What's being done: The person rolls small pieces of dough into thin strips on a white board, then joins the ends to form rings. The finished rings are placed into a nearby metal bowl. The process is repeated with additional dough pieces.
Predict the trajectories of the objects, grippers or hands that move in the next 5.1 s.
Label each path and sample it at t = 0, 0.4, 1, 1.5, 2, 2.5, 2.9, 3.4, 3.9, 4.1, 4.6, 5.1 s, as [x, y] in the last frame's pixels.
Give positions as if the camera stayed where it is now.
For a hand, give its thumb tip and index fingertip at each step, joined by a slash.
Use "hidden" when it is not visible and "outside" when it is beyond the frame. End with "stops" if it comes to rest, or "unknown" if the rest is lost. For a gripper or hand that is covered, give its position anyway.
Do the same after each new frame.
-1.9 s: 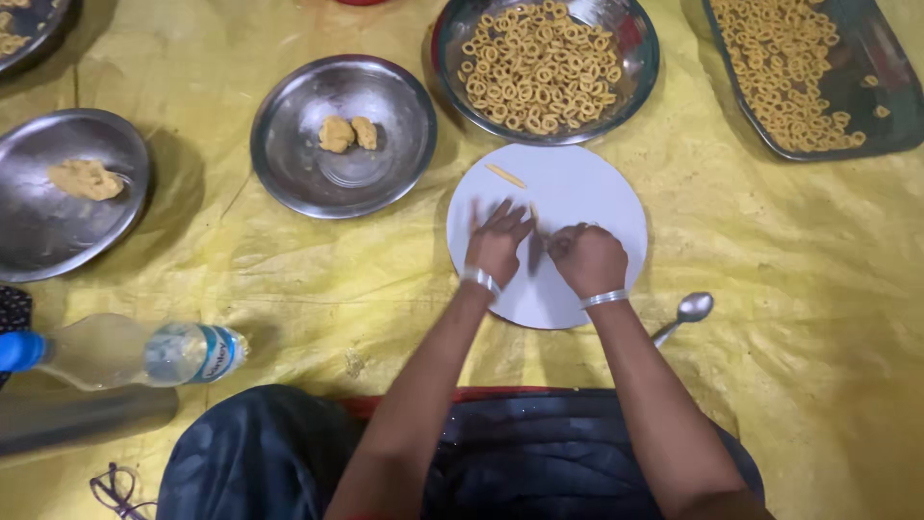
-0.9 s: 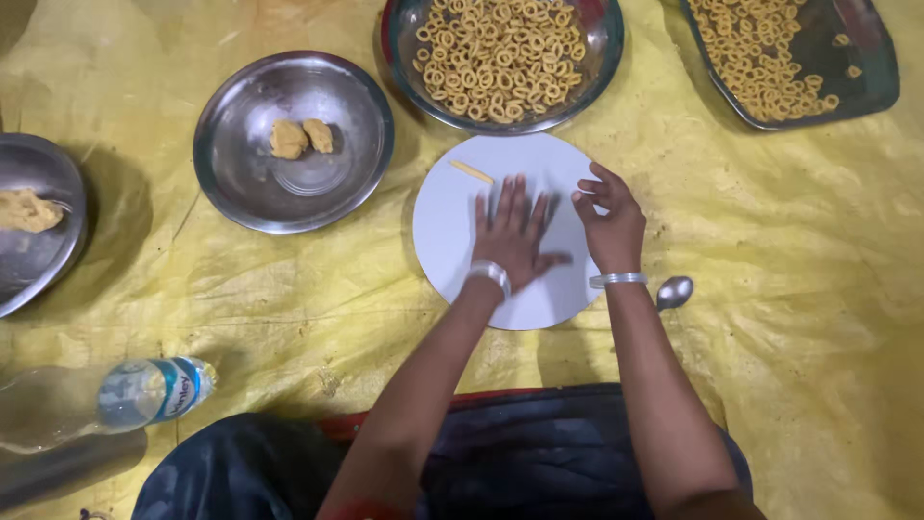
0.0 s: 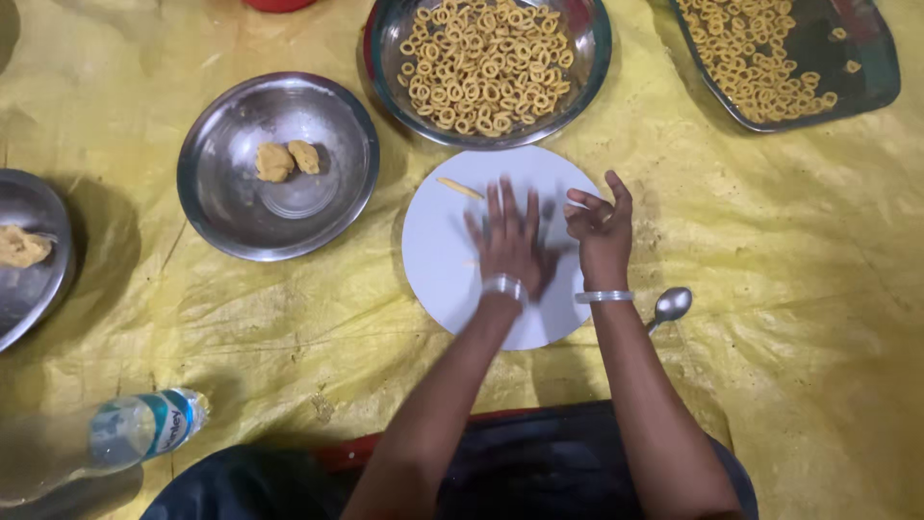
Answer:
thin dough strip: hidden [498, 238] [498, 238] [505, 235] [516, 261] [522, 270] [541, 244] [532, 247] [524, 251] [523, 244] [503, 278] [507, 264]
short thick dough strip: [461, 188] [466, 200] [476, 189] [486, 179] stops
left hand: [570, 250]/[531, 191] [452, 205]/[470, 182] [488, 204]/[484, 165] [523, 247]/[487, 199] [536, 300]/[499, 252] [541, 322]/[509, 266] [552, 254]/[527, 205] [552, 268]/[534, 219] [536, 267]/[500, 221] [534, 249]/[504, 204] [512, 326]/[483, 278] [516, 297]/[488, 250]
right hand: [574, 221]/[610, 179] [580, 212]/[617, 180] [582, 211]/[616, 177] [579, 214]/[609, 181] [575, 215]/[605, 184] [574, 221]/[602, 187] [570, 220]/[599, 188] [565, 220]/[593, 188] [563, 223]/[590, 190] [569, 221]/[594, 190] [537, 255]/[536, 240] [537, 253]/[540, 240]

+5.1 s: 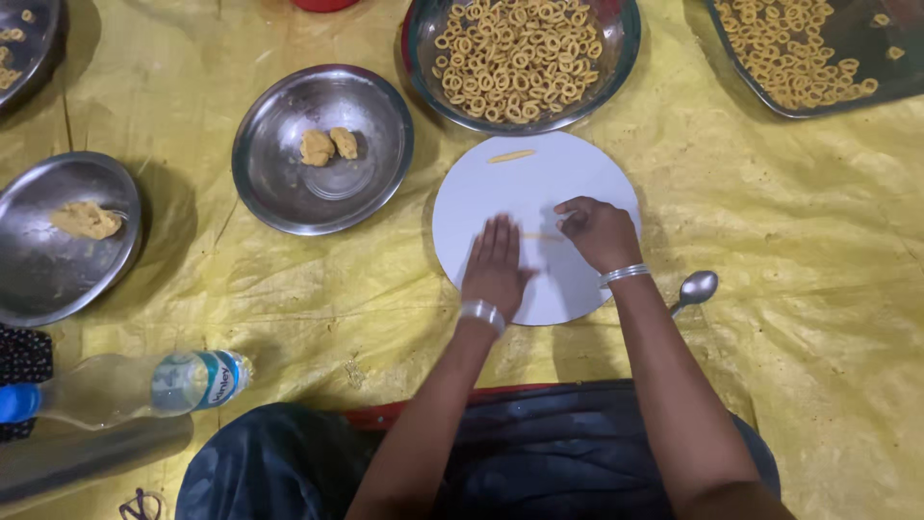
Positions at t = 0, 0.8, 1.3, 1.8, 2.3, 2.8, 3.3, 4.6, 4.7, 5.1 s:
thin dough strip: [530, 235] [512, 254] [524, 247] [514, 199] [528, 212] [530, 220] [531, 243] [520, 235] [517, 228] hidden
left hand: [538, 267]/[512, 222] [523, 258]/[530, 265] [520, 246]/[523, 243] [518, 207]/[511, 198] [521, 208]/[521, 207] [527, 215]/[523, 213] [528, 235]/[511, 195] [511, 244]/[514, 229] [507, 234]/[511, 222] [487, 71]/[484, 63]
right hand: [559, 223]/[562, 211] [541, 264]/[548, 253] [543, 258]/[542, 251] [545, 218]/[544, 210] [547, 214]/[544, 204] [540, 218]/[542, 209] [538, 237]/[537, 221] [543, 231]/[544, 225] stops

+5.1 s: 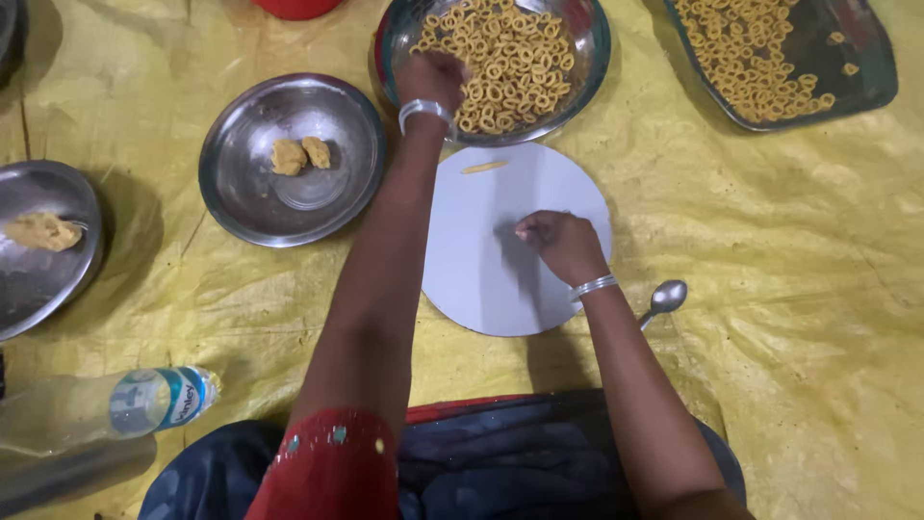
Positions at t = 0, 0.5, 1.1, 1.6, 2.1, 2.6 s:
small dough piece: [521, 233] [530, 215] [507, 228] [503, 239] [506, 243] [489, 237]
left hand: [463, 76]/[460, 67] [488, 208]/[483, 193] [493, 226]/[498, 228] [494, 237]/[494, 239] [503, 242]/[500, 248] [479, 239]/[485, 241]
right hand: [519, 235]/[520, 231] [530, 216]/[529, 208] [523, 228]/[520, 219] [505, 241]/[505, 233] [512, 239]/[504, 218] [528, 216]/[530, 199]

